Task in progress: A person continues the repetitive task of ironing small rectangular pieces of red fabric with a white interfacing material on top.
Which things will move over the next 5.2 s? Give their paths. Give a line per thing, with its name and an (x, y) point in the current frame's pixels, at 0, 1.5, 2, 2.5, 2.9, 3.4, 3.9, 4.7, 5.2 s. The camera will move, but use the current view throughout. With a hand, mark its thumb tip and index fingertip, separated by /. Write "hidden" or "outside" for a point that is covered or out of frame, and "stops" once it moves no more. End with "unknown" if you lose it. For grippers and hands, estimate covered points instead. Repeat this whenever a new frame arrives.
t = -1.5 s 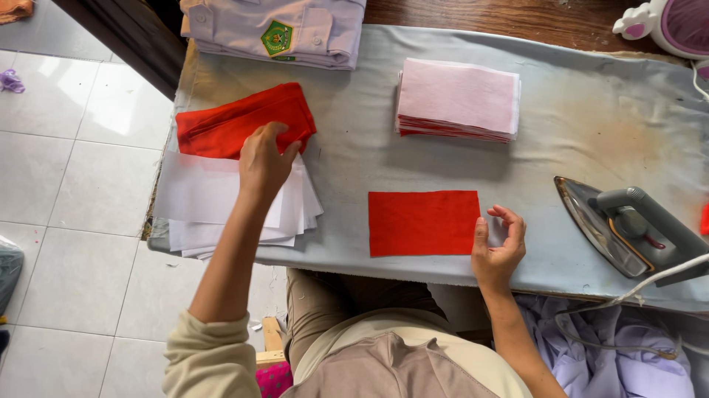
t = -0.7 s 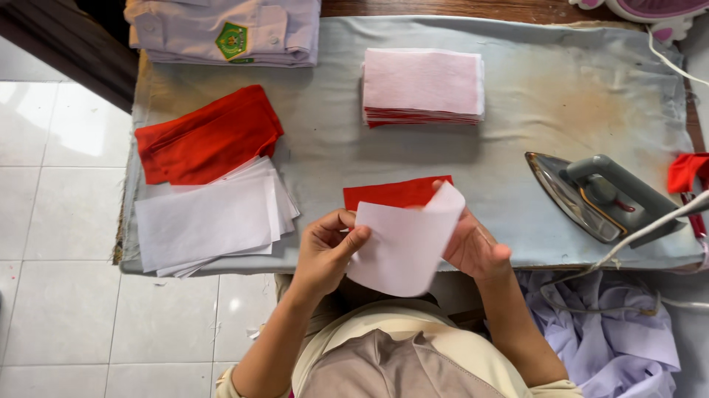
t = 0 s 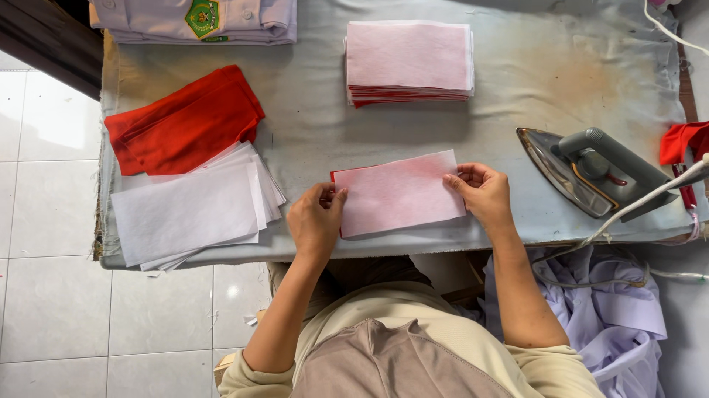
grey electric iron: (593, 174) (593, 174) (593, 174) (593, 174) (593, 174) (596, 171) (435, 189) (417, 190) (417, 190)
left hand: (342, 192)/(335, 189) (340, 191)/(322, 173) (393, 210)/(380, 178) (404, 213)/(385, 177) (402, 214)/(388, 176) (381, 209)/(363, 173) (363, 206)/(336, 174) stops
right hand: (445, 177)/(453, 172) (442, 177)/(460, 166) (441, 178)/(460, 170) (440, 180)/(461, 177) (397, 221)/(405, 182) (558, 132)/(602, 151) (386, 169)/(425, 169) (382, 168)/(408, 170) (382, 169)/(407, 169)

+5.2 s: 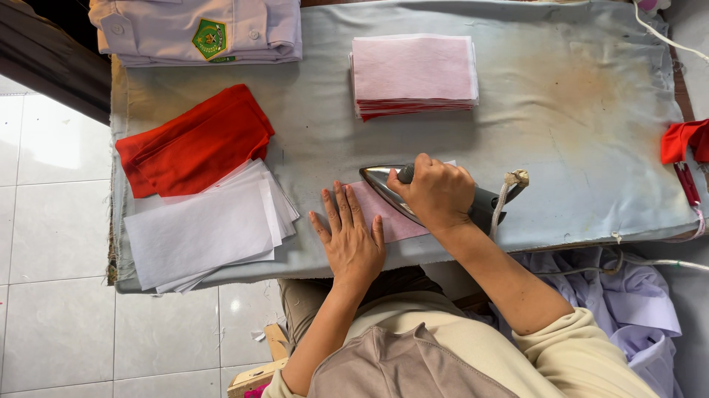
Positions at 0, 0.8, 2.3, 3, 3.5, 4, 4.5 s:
grey electric iron: (432, 198) (432, 197) (479, 216) (395, 208) (394, 206) (408, 216) (413, 238)
right hand: (396, 179)/(422, 178) (397, 179)/(422, 177) (437, 187)/(472, 192) (355, 192)/(381, 191) (354, 192)/(380, 191) (367, 202)/(394, 201) (367, 229)/(400, 221)

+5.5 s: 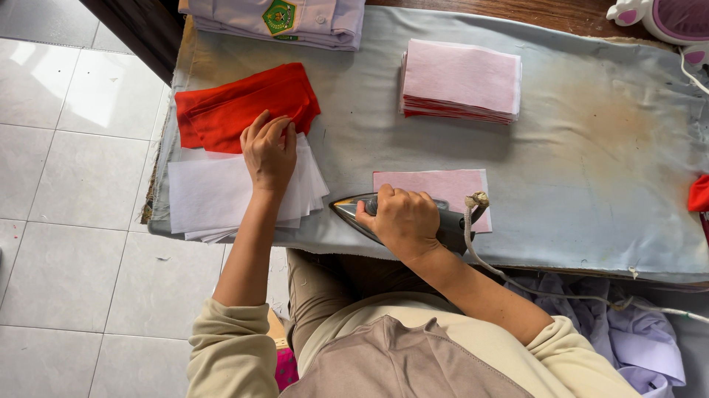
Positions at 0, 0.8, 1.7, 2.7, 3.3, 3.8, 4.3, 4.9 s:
grey electric iron: (401, 222) (406, 223) (448, 186) (607, 188) stops
red fabric rectangle: (246, 108) (248, 106) (249, 103) (351, 135) (448, 251) (434, 203) stops
left hand: (291, 125)/(291, 124) (275, 120)/(277, 120) (293, 122)/(289, 123) (360, 104)/(367, 91) (418, 248)/(418, 243) (399, 179)/(393, 176) (407, 199)/(387, 166) (407, 214)/(386, 184)
right hand: (363, 208)/(388, 207) (365, 217)/(390, 216) (413, 186)/(438, 179) (570, 153)/(609, 146) (486, 243)/(485, 242) (477, 182)/(481, 181) (477, 189)/(489, 183) (481, 191)/(490, 186)

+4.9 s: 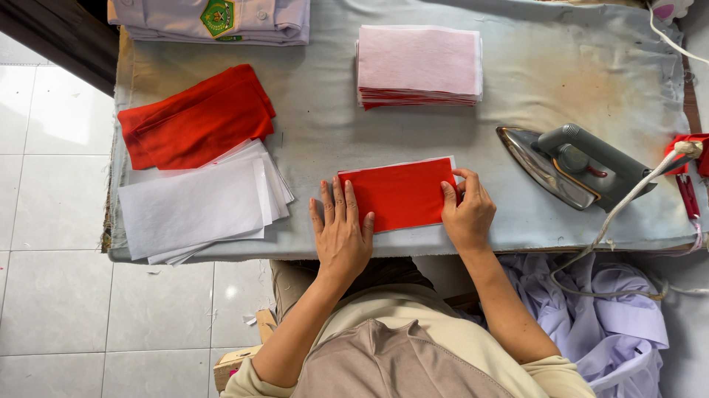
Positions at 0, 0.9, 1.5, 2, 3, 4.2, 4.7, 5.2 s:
white interfacing sheet: (192, 210) (192, 210) (192, 210) (192, 210) (129, 194) (400, 241) (403, 193) (399, 196)
left hand: (372, 213)/(347, 184) (364, 218)/(336, 187) (367, 222)/(354, 188) (270, 211)/(243, 197) (90, 246)/(51, 242) (354, 218)/(356, 224) (352, 186)/(336, 171) (347, 190)/(332, 172)
right hand: (447, 180)/(455, 174) (414, 205)/(429, 167) (387, 221)/(398, 174) (444, 202)/(458, 179) (343, 264)/(338, 212) (417, 264)/(416, 265) (453, 193)/(458, 201) (450, 199)/(458, 196)

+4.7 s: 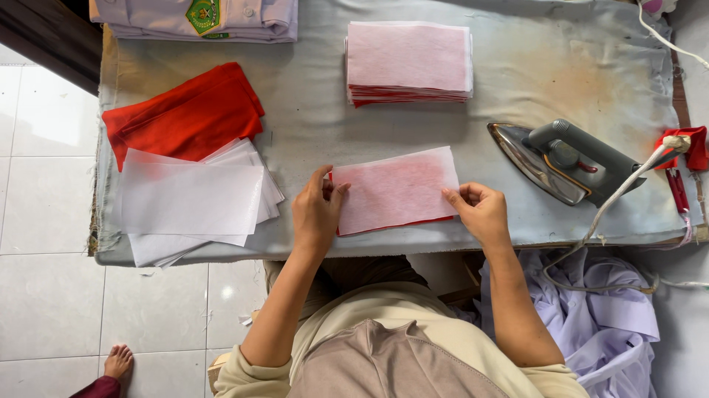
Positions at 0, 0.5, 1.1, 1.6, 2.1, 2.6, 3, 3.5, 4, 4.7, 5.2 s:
grey electric iron: (562, 161) (562, 161) (562, 161) (562, 161) (562, 161) (562, 161) (564, 163) (433, 184) (428, 182) stops
left hand: (344, 184)/(328, 169) (339, 188)/(324, 170) (342, 187)/(322, 171) (384, 204)/(365, 168) (390, 208)/(368, 168) (388, 212)/(370, 171) (372, 215)/(349, 172) (369, 214)/(343, 174) stops
right hand: (446, 190)/(451, 198) (443, 196)/(451, 193) (444, 196)/(456, 187) (445, 197)/(458, 187) (447, 198)/(462, 185) (391, 214)/(404, 171) (518, 126)/(565, 135) (386, 164)/(423, 166) stops

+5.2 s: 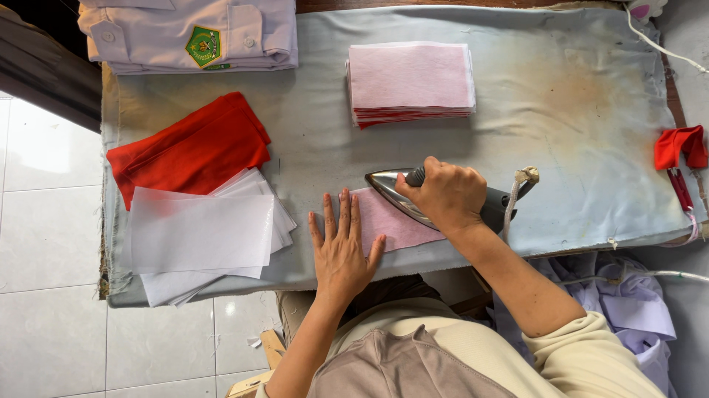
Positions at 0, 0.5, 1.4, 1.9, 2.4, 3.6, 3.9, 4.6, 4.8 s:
grey electric iron: (440, 199) (454, 198) (427, 223) (427, 224) (426, 223) (451, 209) (457, 199) (389, 218) (388, 217)
left hand: (385, 236)/(353, 198) (380, 240)/(348, 202) (374, 240)/(345, 205) (374, 240)/(346, 204) (375, 240)/(347, 205) (358, 258)/(356, 229) (356, 258)/(354, 230) (350, 274)/(357, 259) (350, 275)/(357, 260)
right hand: (403, 184)/(430, 182) (413, 175)/(446, 176) (390, 204)/(419, 206) (391, 201)/(419, 203) (390, 200)/(418, 202) (412, 192)/(445, 190) (415, 176)/(452, 175) (350, 202)/(379, 200) (350, 202)/(379, 200)

